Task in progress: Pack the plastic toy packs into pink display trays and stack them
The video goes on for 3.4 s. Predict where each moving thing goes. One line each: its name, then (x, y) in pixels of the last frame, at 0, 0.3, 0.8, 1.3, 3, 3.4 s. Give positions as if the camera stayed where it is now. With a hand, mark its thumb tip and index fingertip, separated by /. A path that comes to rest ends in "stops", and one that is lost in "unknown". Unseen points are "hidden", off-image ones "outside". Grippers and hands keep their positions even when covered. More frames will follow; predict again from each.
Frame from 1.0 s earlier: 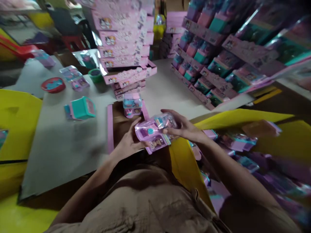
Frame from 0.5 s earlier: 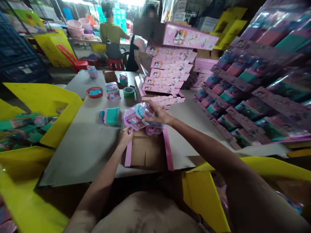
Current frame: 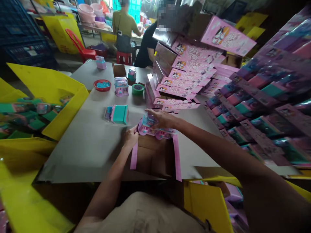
purple toy pack: (165, 132) (165, 132) (165, 132) (169, 130) (169, 127) (169, 127)
left hand: (135, 132)/(137, 126) (136, 130)/(138, 129) (136, 131)/(138, 132) (151, 127)/(158, 112) unknown
right hand: (152, 128)/(144, 111) (150, 129)/(144, 113) (148, 130)/(141, 114) (167, 134)/(167, 116) (142, 177)/(128, 180) (111, 192)/(102, 194)

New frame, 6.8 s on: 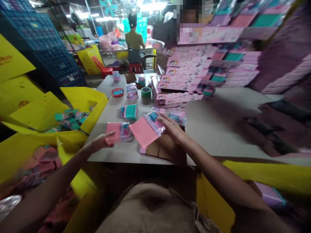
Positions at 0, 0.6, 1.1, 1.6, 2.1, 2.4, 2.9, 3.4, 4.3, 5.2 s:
pink toy pack: (147, 129) (159, 130) (171, 141) (170, 144) (167, 145) (167, 145) (166, 147) (171, 140) (178, 133) (177, 132)
pink toy pack: (119, 132) (126, 128) (126, 128) (126, 128) (126, 128) (126, 128) (126, 128) (126, 128) (126, 128) (124, 132)
left hand: (120, 133)/(118, 133) (149, 127)/(151, 126) (160, 146)/(158, 129) (159, 159)/(160, 133) (155, 160)/(156, 134) (156, 161)/(159, 137) (156, 155)/(159, 136) unknown
right hand: (156, 117)/(153, 112) (173, 124)/(167, 107) (173, 133)/(168, 124) (183, 131)/(169, 127) (180, 135)/(168, 129) (180, 138)/(167, 130) (176, 135)/(167, 131) (192, 173)/(183, 135) (184, 145)/(182, 140) (171, 153)/(164, 146)

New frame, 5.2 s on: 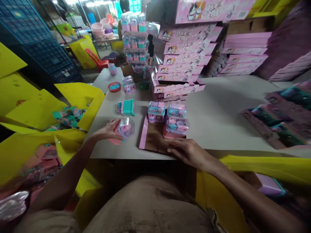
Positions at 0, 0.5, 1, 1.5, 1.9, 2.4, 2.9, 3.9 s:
pink cardboard display tray: (159, 137) (159, 137) (159, 137) (159, 137) (163, 139) (162, 139) (170, 138) (170, 138)
pink toy pack: (121, 130) (141, 134) (142, 143) (152, 123) (153, 125) (152, 124) (163, 124) (163, 124)
teal toy pack: (126, 107) (126, 107) (126, 107) (126, 107) (126, 107) (126, 107) (126, 107) (139, 117)
right hand: (169, 150)/(162, 143) (154, 132)/(147, 124) (155, 138)/(148, 130) (152, 122)/(155, 103) (157, 127)/(148, 113) (152, 128)/(142, 114) (179, 128)/(172, 113) (160, 132)/(163, 107)

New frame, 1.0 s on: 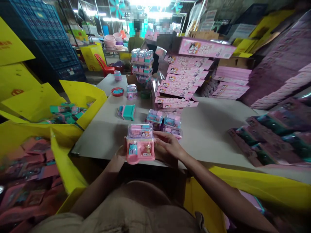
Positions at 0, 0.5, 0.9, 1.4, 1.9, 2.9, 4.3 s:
pink toy pack: (140, 143) (152, 127) (152, 130) (150, 129) (157, 129) stops
teal toy pack: (126, 113) (126, 113) (126, 113) (126, 113) (126, 113) (138, 121) (170, 144)
left hand: (133, 136)/(146, 137) (155, 138)/(144, 117) (140, 137)/(141, 136) (138, 136)/(141, 137) (157, 132)/(159, 121) (131, 116)/(146, 115) (170, 153)/(165, 140)
right hand: (152, 140)/(147, 133) (151, 126)/(155, 110) (154, 132)/(147, 119) (149, 133)/(142, 119) (173, 136)/(169, 122) (157, 136)/(164, 113) (191, 138)/(188, 139)

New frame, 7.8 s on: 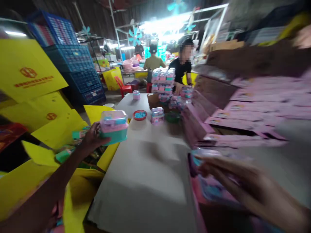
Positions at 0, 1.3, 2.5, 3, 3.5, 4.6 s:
pink cardboard display tray: (219, 204) outside outside outside outside outside
purple toy pack: (212, 160) (212, 160) (212, 160) (212, 160) (212, 160) outside
purple toy pack: (245, 167) (245, 167) (245, 167) (245, 167) (245, 167) outside
pink toy pack: (267, 202) (267, 202) (267, 202) (267, 202) (267, 202) outside
pink toy pack: (214, 184) (214, 184) (214, 184) (214, 184) (214, 184) outside
teal toy pack: (114, 126) outside (212, 216) (212, 216) (212, 216) (275, 198)
left hand: (110, 138)/(105, 126) (199, 229)/(190, 190) outside/(264, 231) (226, 180)/(215, 161) (200, 159)/(193, 151) (268, 166)/(274, 177)

